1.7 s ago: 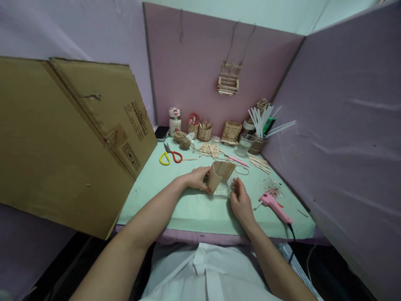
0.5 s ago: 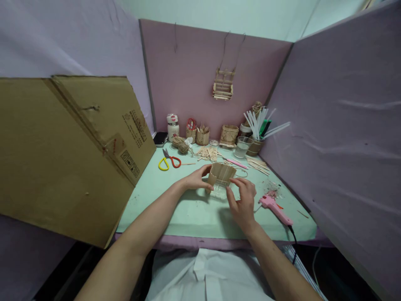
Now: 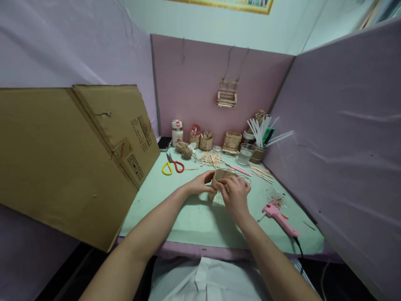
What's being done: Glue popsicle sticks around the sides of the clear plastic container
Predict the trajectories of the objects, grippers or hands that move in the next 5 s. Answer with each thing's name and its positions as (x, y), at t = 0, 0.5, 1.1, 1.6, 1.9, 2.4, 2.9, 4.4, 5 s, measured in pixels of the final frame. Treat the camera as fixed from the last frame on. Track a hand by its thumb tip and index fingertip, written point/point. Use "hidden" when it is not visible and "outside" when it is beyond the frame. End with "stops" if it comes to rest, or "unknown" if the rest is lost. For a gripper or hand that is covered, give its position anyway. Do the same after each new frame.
clear plastic container partly covered with popsicle sticks: (221, 181) (221, 181) (221, 182) (224, 187) stops
right hand: (219, 181)/(218, 184) (217, 180)/(217, 186) (219, 182)/(218, 180) (229, 200)/(242, 180) (225, 200)/(239, 178) (225, 199)/(241, 179) (220, 198)/(242, 179) unknown

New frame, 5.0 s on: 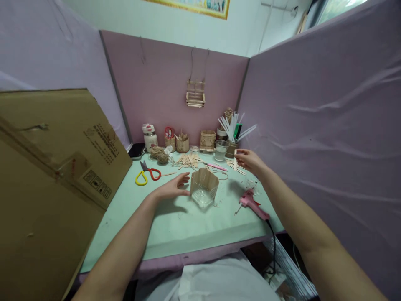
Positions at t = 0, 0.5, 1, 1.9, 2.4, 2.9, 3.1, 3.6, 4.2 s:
pink hot glue gun: (253, 205) (253, 205) (253, 205) (253, 203) (248, 219) (219, 232) (217, 232) (216, 232) (219, 230)
wooden popsicle stick: (236, 160) (206, 206) (202, 211) (189, 219) (187, 224) stops
left hand: (190, 194)/(191, 173) (202, 217)/(197, 210) (191, 215)/(189, 213) (182, 221)/(183, 220) (180, 227)/(181, 226) stops
right hand: (232, 154)/(234, 151) (216, 195)/(217, 193) (216, 202)/(213, 201) (248, 203)/(254, 206) (248, 223)/(236, 223) (218, 234)/(210, 240) (217, 235)/(210, 244) (216, 236)/(211, 245) (219, 233)/(214, 243)

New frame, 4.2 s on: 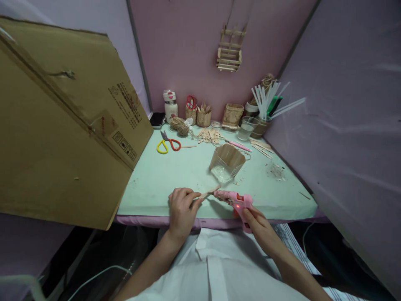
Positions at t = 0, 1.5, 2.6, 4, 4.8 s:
pink hot glue gun: (240, 204) (243, 200) (275, 192) hidden hidden
wooden popsicle stick: (206, 195) (205, 195) (206, 194) (236, 186) (234, 184)
left hand: (200, 196)/(201, 195) (200, 196)/(201, 195) (200, 195)/(200, 194) (207, 173)/(216, 146) (214, 181)/(226, 151)
right hand: (241, 206)/(232, 215) (244, 202)/(239, 212) (272, 193)/(279, 190) (252, 186)/(251, 189) (246, 180)/(246, 183)

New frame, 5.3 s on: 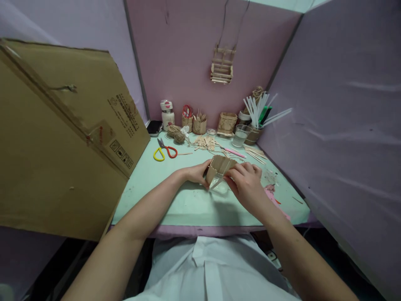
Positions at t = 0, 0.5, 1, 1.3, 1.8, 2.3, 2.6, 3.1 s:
right hand: (226, 175)/(225, 178) (222, 172)/(223, 175) (221, 171)/(221, 175) (220, 170)/(221, 173) (219, 169)/(221, 172) (218, 170)/(220, 172) (218, 176)/(220, 170) (217, 178)/(221, 174)

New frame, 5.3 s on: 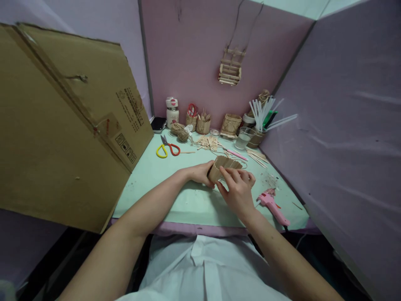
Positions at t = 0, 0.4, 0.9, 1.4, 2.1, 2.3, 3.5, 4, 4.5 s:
right hand: (218, 179)/(219, 168) (219, 182)/(231, 161) (225, 186)/(245, 166) (220, 182)/(225, 168) (219, 176)/(223, 175) (219, 176)/(223, 175) (220, 176)/(223, 169) (224, 191)/(246, 166) (216, 191)/(241, 167)

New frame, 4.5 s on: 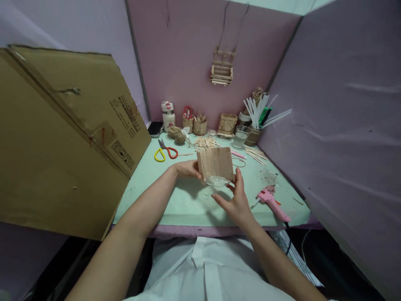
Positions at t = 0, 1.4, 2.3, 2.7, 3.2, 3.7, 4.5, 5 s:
right hand: (213, 192)/(237, 167) (215, 187)/(246, 167) (219, 187)/(241, 165) (219, 187)/(241, 165) (219, 187)/(241, 166) (220, 181)/(232, 166) (217, 176)/(219, 178) (217, 177)/(219, 175)

